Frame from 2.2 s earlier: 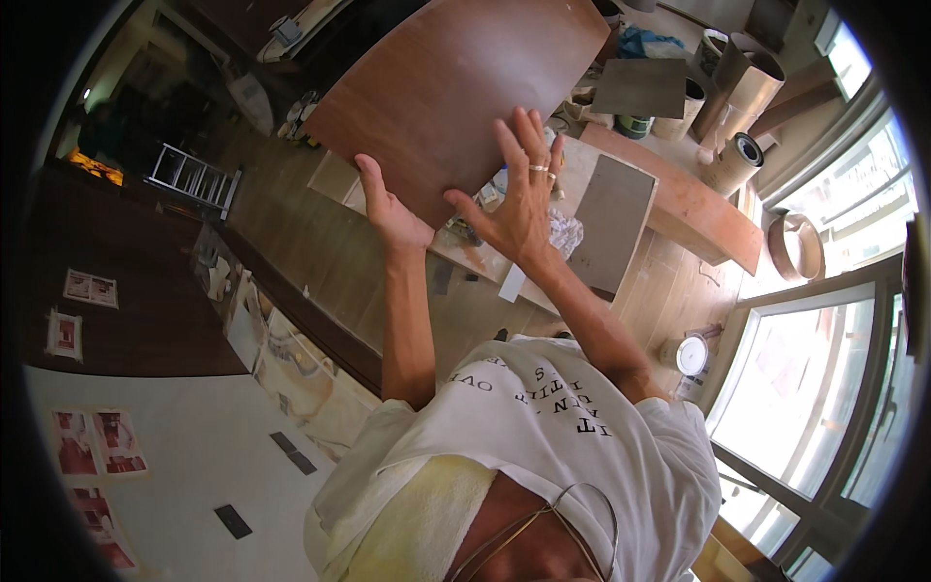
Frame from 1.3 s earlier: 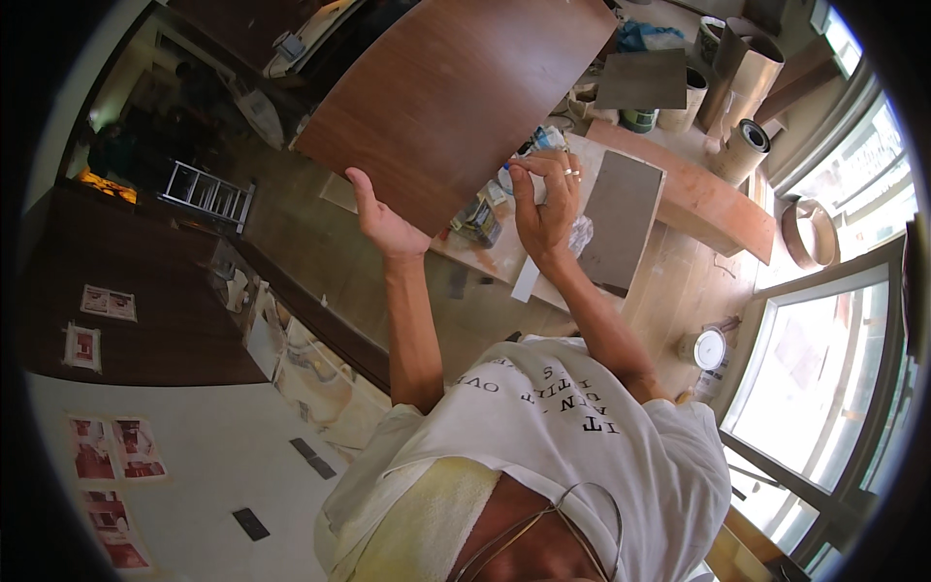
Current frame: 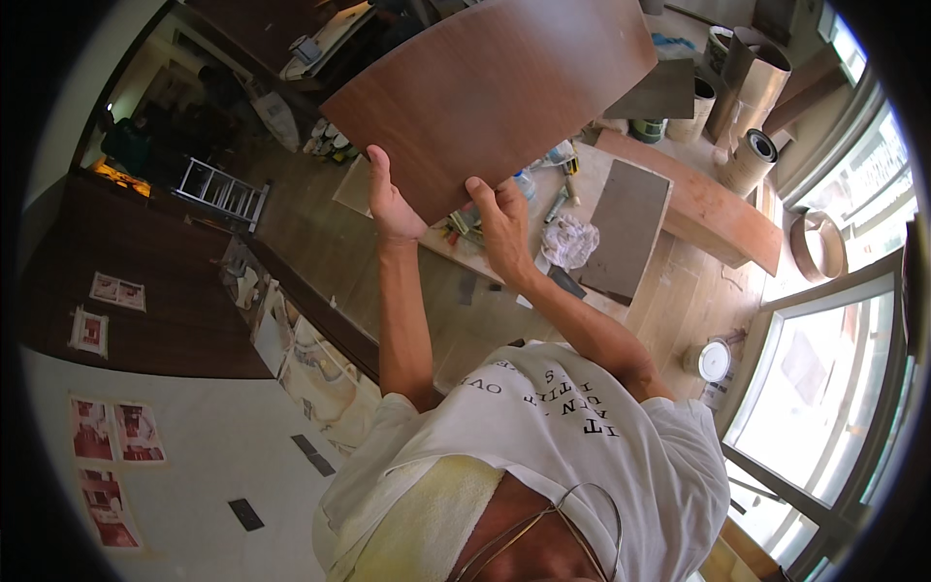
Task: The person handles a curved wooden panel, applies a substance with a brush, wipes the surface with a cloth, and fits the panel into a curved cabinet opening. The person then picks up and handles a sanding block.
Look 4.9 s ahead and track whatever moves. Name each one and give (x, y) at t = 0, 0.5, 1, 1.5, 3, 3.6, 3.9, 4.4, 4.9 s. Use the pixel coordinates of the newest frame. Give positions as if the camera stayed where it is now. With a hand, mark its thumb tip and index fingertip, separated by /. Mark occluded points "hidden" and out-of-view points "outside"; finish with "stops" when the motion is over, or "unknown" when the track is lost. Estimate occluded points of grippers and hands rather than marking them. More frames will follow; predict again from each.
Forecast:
curved brown wooden panel: (487, 90) (492, 92) (476, 93) (477, 106) (480, 92) (470, 88) (461, 91) (466, 93) (471, 95)
left hand: (365, 149)/(404, 118) (371, 151)/(411, 115) (362, 157)/(397, 121) (369, 153)/(397, 123) (376, 123)/(418, 102) (370, 121)/(423, 96) (359, 127)/(408, 101) unknown
right hand: (473, 180)/(467, 181) (469, 185)/(471, 178) (458, 230)/(458, 218) (548, 171)/(552, 177) (480, 167)/(492, 135) (456, 174)/(469, 138) (468, 135)/(475, 116) (504, 206)/(479, 191) (486, 234)/(460, 222)

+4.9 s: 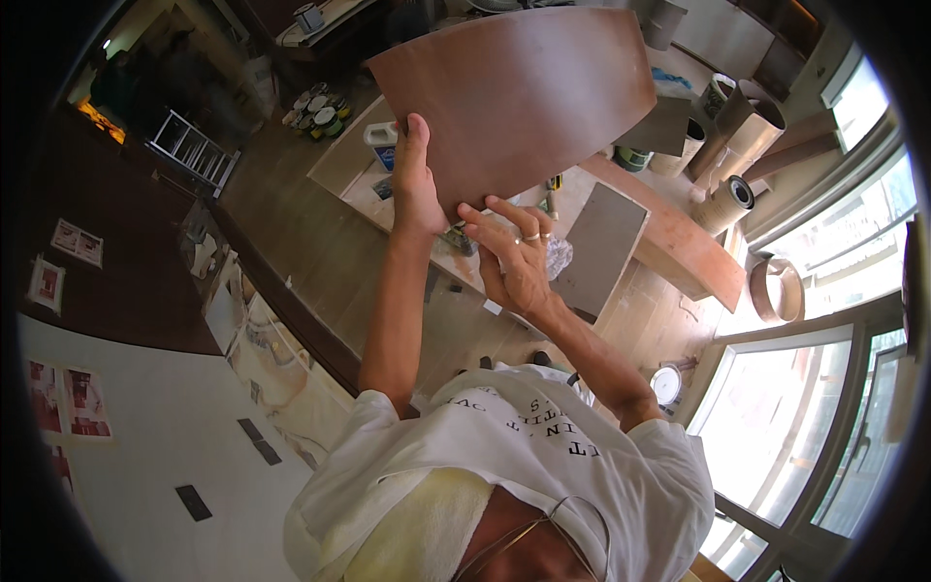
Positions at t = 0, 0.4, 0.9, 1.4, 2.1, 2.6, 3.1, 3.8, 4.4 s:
curved brown wooden panel: (514, 102) (510, 106) (521, 103) (526, 100) (544, 102) (517, 98) (532, 114) (531, 279) (446, 282)
left hand: (404, 115)/(442, 99) (412, 120)/(449, 103) (419, 115)/(455, 99) (421, 114)/(456, 95) (424, 112)/(457, 93) (404, 96)/(418, 78) (410, 131)/(423, 110) (467, 269)/(486, 236) (391, 315)/(426, 278)
right hand: (494, 240)/(477, 226) (511, 238)/(508, 212) (503, 242)/(492, 224) (517, 233)/(526, 219) (527, 205)/(545, 199) (536, 280)/(542, 273) (530, 295)/(529, 280) (565, 241)/(573, 220) (480, 230)/(487, 225)

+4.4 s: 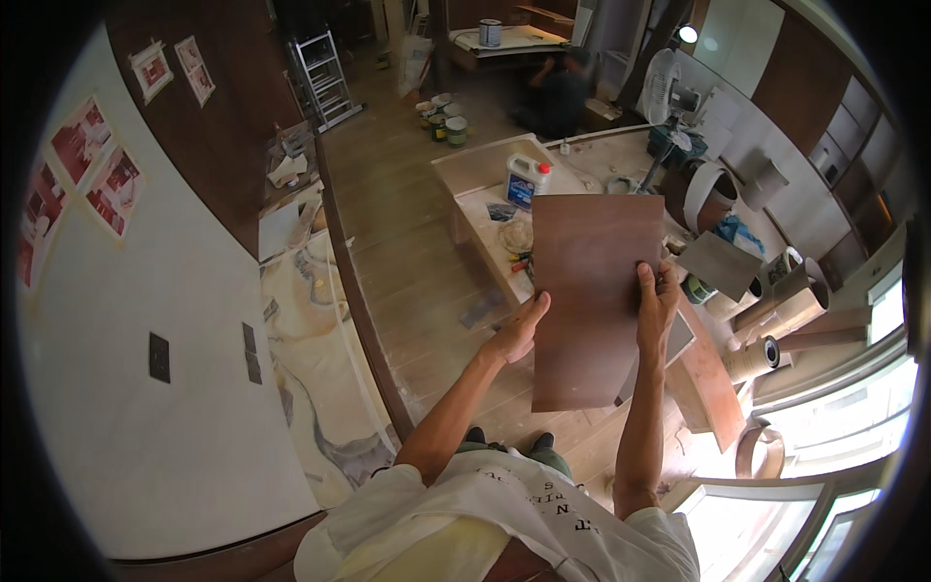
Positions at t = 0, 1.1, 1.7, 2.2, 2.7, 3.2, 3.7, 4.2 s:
curved brown wooden panel: (594, 291) (668, 277) (655, 268) (663, 255) (665, 250) (663, 252) (651, 258) (668, 263)
left hand: (543, 292)/(563, 285) (621, 277)/(637, 273) (606, 282)/(628, 273) (605, 291)/(623, 279) (613, 295)/(630, 282) (613, 301)/(627, 296) (602, 292)/(611, 280) (616, 289)/(633, 271)
right hand: (644, 264)/(642, 266) (678, 297)/(690, 293) (658, 282)/(675, 275) (663, 265)/(683, 261) (665, 260)/(690, 259) (664, 255)/(690, 255) (717, 248)/(714, 237) (663, 288)/(684, 256)

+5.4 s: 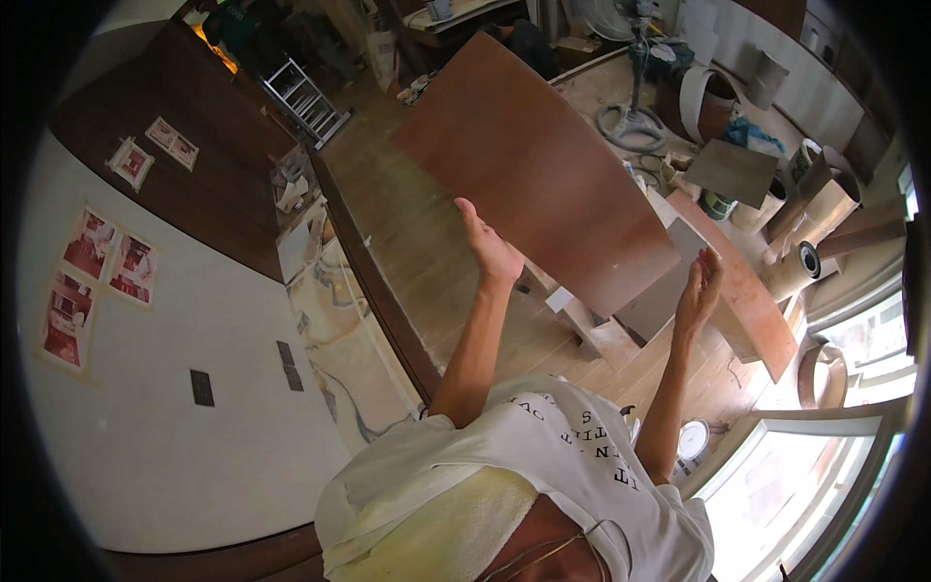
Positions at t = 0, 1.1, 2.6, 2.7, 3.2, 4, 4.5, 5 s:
curved brown wooden panel: (535, 175) (593, 215) (582, 245) (572, 239) (430, 226) (353, 180) (345, 133) (346, 90)
left hand: (454, 205)/(486, 179) (502, 239)/(529, 208) (434, 277)/(461, 256) (426, 275)/(451, 253) (333, 282)/(343, 265) (293, 247)/(302, 235) (294, 190)/(300, 186) (322, 143)/(330, 147)
right hand: (697, 263)/(707, 250) (716, 275)/(701, 267) (716, 262)/(708, 252) (709, 255)/(702, 245) (533, 192)/(536, 181) (411, 133)/(416, 131) (397, 96)/(404, 96) (365, 73)/(369, 71)

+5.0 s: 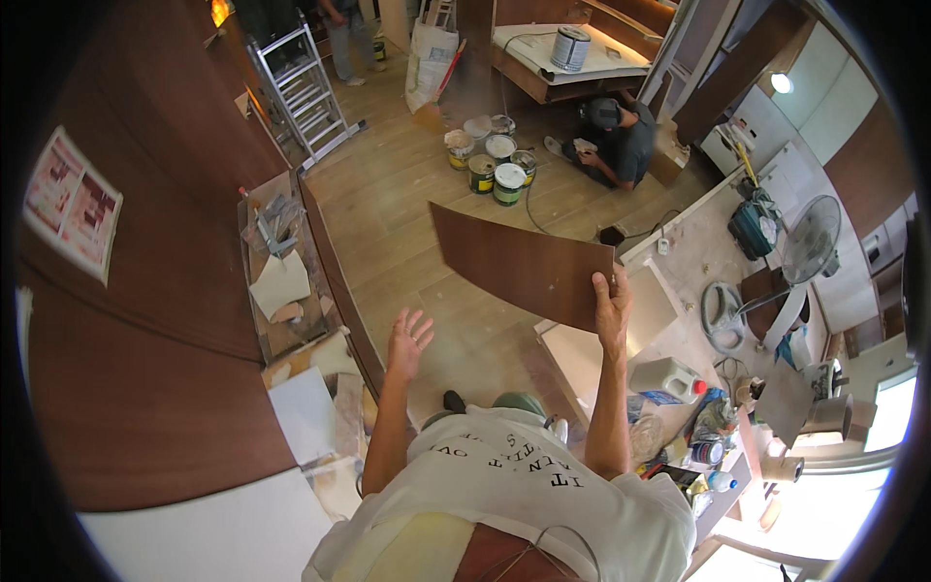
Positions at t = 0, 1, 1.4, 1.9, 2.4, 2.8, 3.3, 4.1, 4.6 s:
curved brown wooden panel: (524, 271) (464, 107) (492, 93) (502, 66) (526, 57) (534, 79) (525, 89) (519, 75) (520, 76)
left hand: (400, 317)/(406, 310) (370, 153)/(376, 159) (410, 113)/(416, 122) (444, 82)/(448, 91) (468, 77)/(469, 83) (485, 82)/(488, 85) (498, 77)/(502, 80) (498, 66)/(496, 58) (500, 72)/(499, 61)
right hand: (598, 275)/(597, 261) (483, 106)/(486, 103) (510, 92)/(515, 93) (522, 64)/(527, 66) (544, 65)/(549, 68) (559, 80)/(566, 83) (565, 114)/(575, 116) (548, 98)/(556, 97) (549, 97)/(556, 97)

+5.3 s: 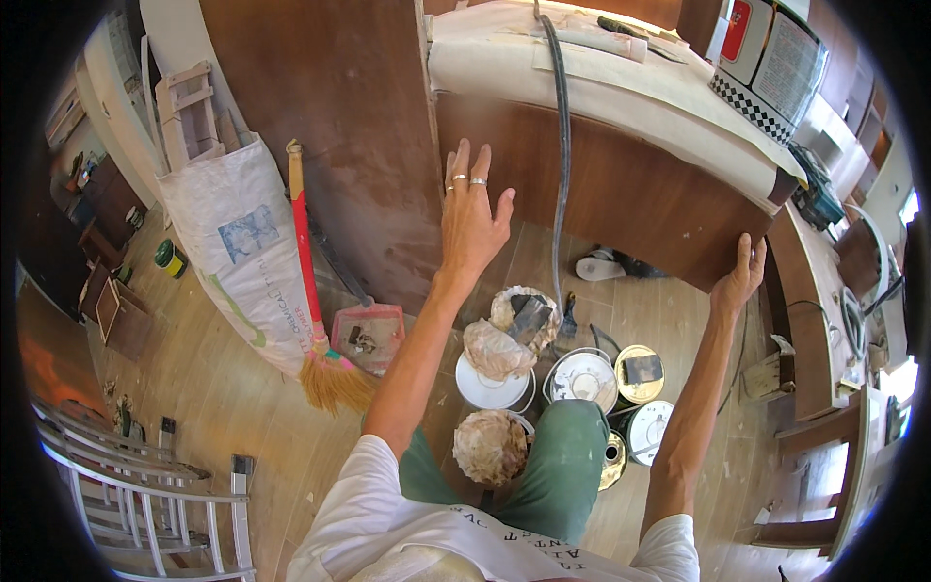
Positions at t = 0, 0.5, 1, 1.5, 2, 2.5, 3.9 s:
left hand: (506, 193)/(484, 147) (516, 180)/(496, 137) (511, 180)/(494, 136) (449, 77)/(473, 58) (440, 91)/(477, 62) (438, 90)/(475, 62) (528, 61)/(518, 30)

